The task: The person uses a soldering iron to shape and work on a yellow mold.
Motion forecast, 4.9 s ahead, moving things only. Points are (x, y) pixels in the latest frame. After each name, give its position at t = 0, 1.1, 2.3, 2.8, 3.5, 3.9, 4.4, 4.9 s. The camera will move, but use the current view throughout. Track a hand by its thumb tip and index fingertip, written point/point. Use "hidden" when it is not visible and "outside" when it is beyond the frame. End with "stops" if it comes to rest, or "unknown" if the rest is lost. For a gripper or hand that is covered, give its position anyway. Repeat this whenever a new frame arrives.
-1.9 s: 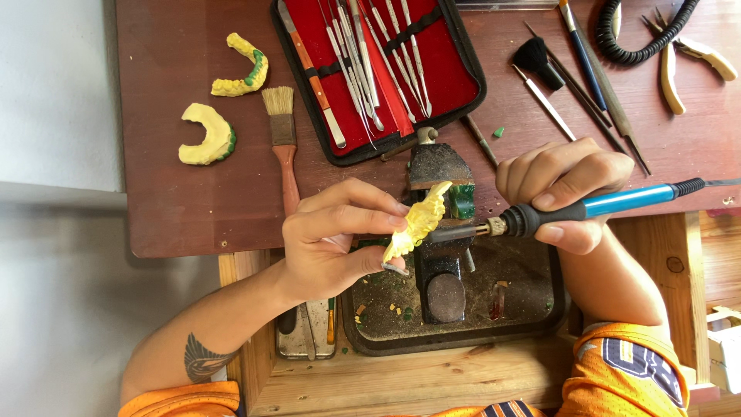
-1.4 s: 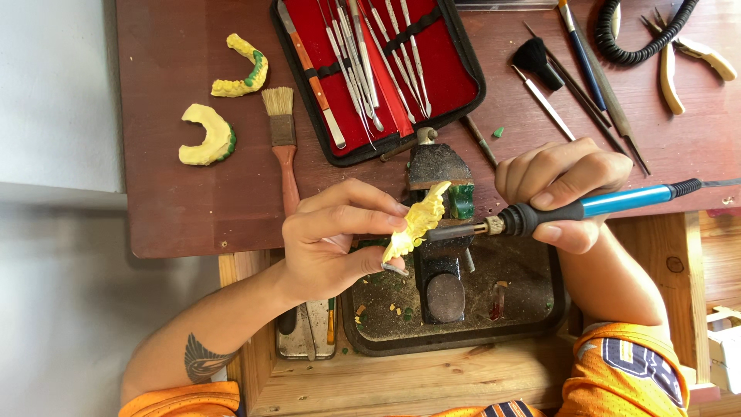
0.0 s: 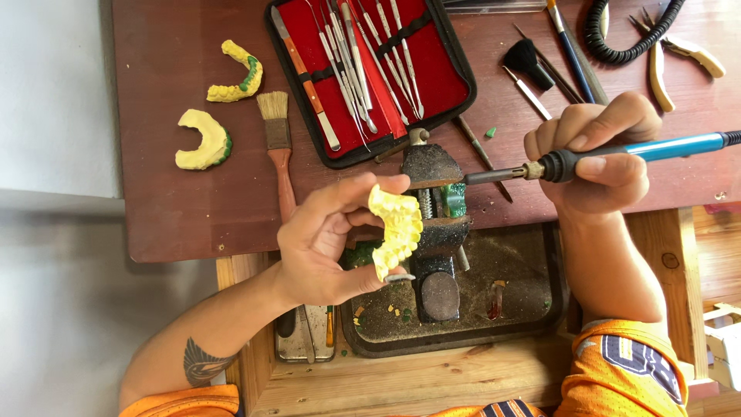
yellow dental mold: (402, 227) (386, 218) (404, 240) stops
blue soldering iron: (606, 158) (606, 155) (567, 206) stops
left hand: (389, 275)/(369, 180) (383, 283)/(344, 182) (376, 241)/(380, 213) stops
right hand: (586, 164)/(586, 147) (586, 162)/(585, 145) (546, 228)/(543, 201) (544, 230)/(542, 204) (541, 230)/(541, 204) stops

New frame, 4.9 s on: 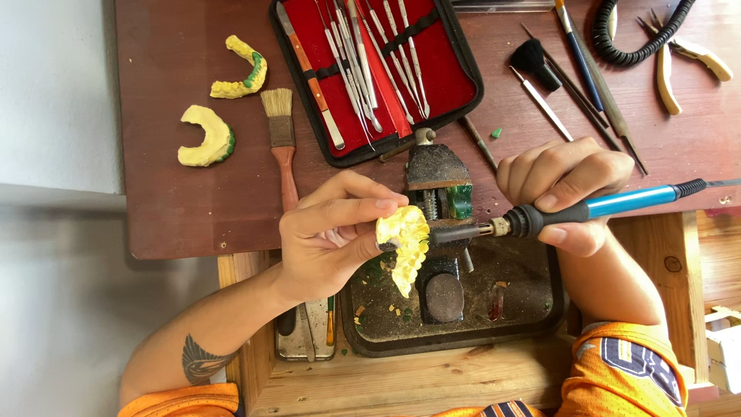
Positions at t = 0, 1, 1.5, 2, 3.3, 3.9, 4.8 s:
blue soldering iron: (572, 212) (576, 212) (578, 212) (608, 191) (612, 163) (612, 160) (578, 204)
left hand: (381, 241)/(388, 209) (384, 240)/(388, 209) (384, 242)/(388, 207) (384, 236)/(379, 182) (389, 257)/(383, 216) (388, 262)/(377, 227) (395, 257)/(376, 229)
right hand: (545, 233)/(548, 207) (549, 232)/(551, 205) (550, 233)/(552, 207) (583, 207)/(589, 183) (592, 168)/(587, 151) (589, 165)/(587, 151) (553, 226)/(552, 200)

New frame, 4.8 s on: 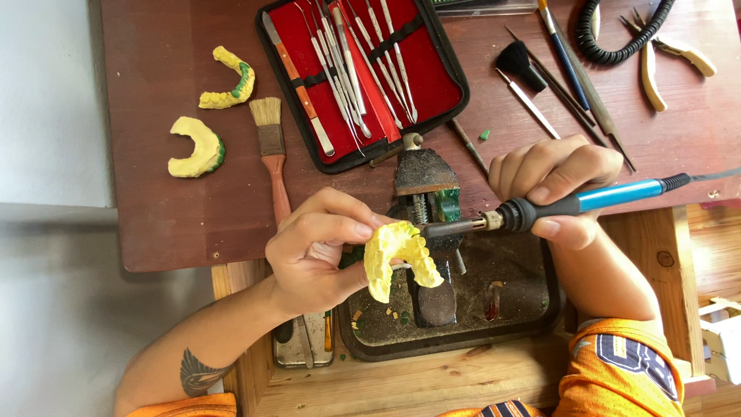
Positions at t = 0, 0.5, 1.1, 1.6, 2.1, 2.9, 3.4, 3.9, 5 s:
blue soldering iron: (563, 205) (560, 206) (560, 207) (561, 206) (560, 205) (562, 206) (562, 205) (562, 205) (594, 180)
right hand: (540, 228)/(538, 202) (536, 229)/(537, 203) (537, 229)/(538, 203) (538, 227)/(537, 202) (536, 226)/(535, 201) (540, 227)/(538, 202) (539, 226)/(538, 200) (540, 225)/(541, 200) (571, 191)/(580, 173)

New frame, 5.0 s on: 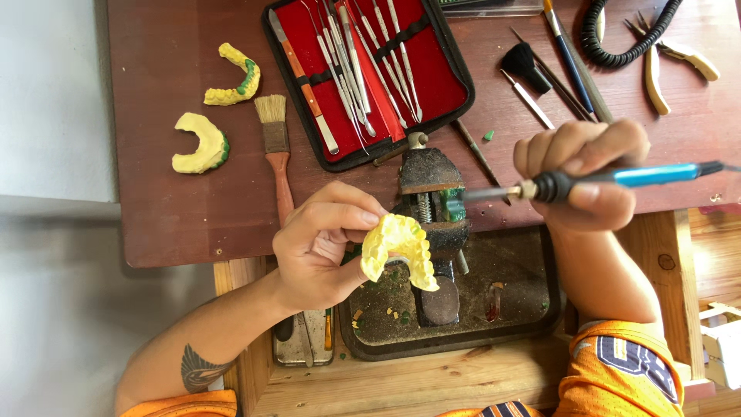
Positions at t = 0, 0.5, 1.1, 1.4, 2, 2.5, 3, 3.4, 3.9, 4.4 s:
blue soldering iron: (600, 181) (600, 163) (601, 161) (600, 162) (591, 196) (566, 204) stops
left hand: (386, 253)/(370, 223) (388, 253)/(374, 226) (388, 257)/(374, 228) (387, 259)/(375, 227) (388, 266)/(379, 231) (391, 261)/(380, 229) (396, 259)/(380, 229) (392, 260)/(381, 228) (399, 258)/(382, 231) (401, 257)/(381, 231)
right hand: (577, 191)/(585, 174) (582, 168)/(578, 154) (582, 165)/(577, 154) (582, 165)/(575, 154) (573, 213)/(571, 187) (544, 225)/(543, 202) stops

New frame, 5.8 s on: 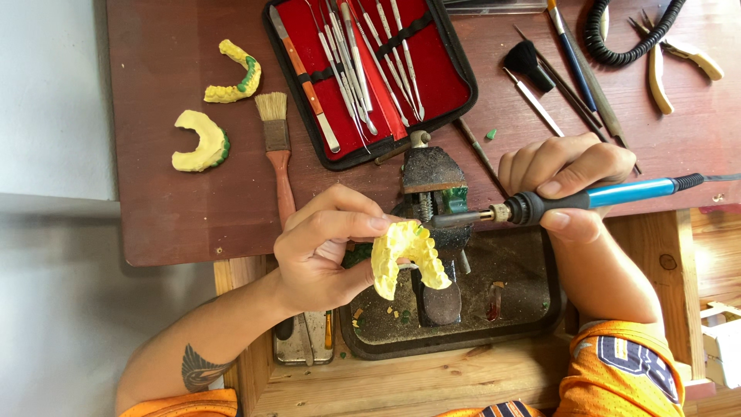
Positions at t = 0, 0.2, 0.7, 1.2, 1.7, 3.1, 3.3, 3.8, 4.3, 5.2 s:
blue soldering iron: (573, 200) (574, 200) (574, 201) (573, 202) (575, 200) (610, 162) (608, 160) (605, 161) (605, 161) (581, 204)
left hand: (402, 260)/(381, 228) (394, 257)/(380, 228) (401, 258)/(381, 228) (393, 260)/(380, 229) (397, 259)/(379, 229) (379, 251)/(386, 209) (377, 251)/(386, 207) (376, 250)/(385, 205) (378, 252)/(385, 211) (380, 246)/(381, 205)
right hand: (549, 219)/(549, 196) (550, 218)/(552, 196) (549, 221)/(550, 196) (548, 220)/(550, 197) (550, 218)/(552, 195) (591, 165)/(586, 151) (589, 163)/(584, 152) (584, 164)/(581, 152) (585, 164)/(583, 152) (559, 223)/(559, 196)

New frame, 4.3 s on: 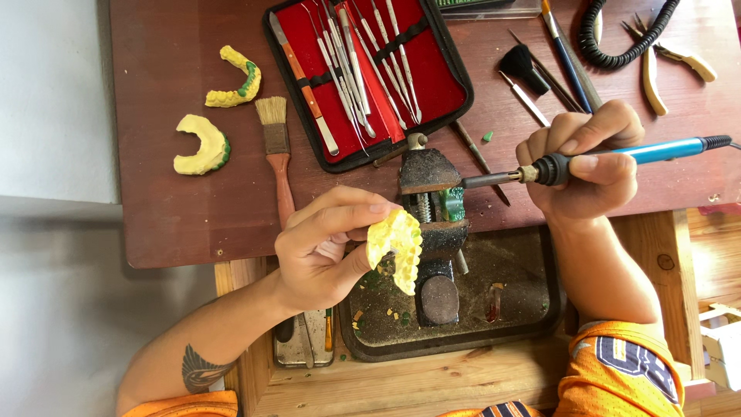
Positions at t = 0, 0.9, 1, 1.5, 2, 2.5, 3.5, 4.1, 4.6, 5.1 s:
blue soldering iron: (599, 161) (576, 202) (570, 205) stops
left hand: (377, 251)/(383, 212) (378, 246)/(379, 206) (378, 244)/(379, 207) (384, 257)/(378, 222) (380, 262)/(376, 228) (384, 261)/(377, 225) (380, 262)/(375, 225) stops
right hand: (579, 164)/(577, 153) (554, 222)/(553, 196) (548, 228)/(545, 199) (542, 225)/(546, 199) (543, 226)/(544, 201) (541, 228)/(542, 202) (544, 226)/(546, 201) stops

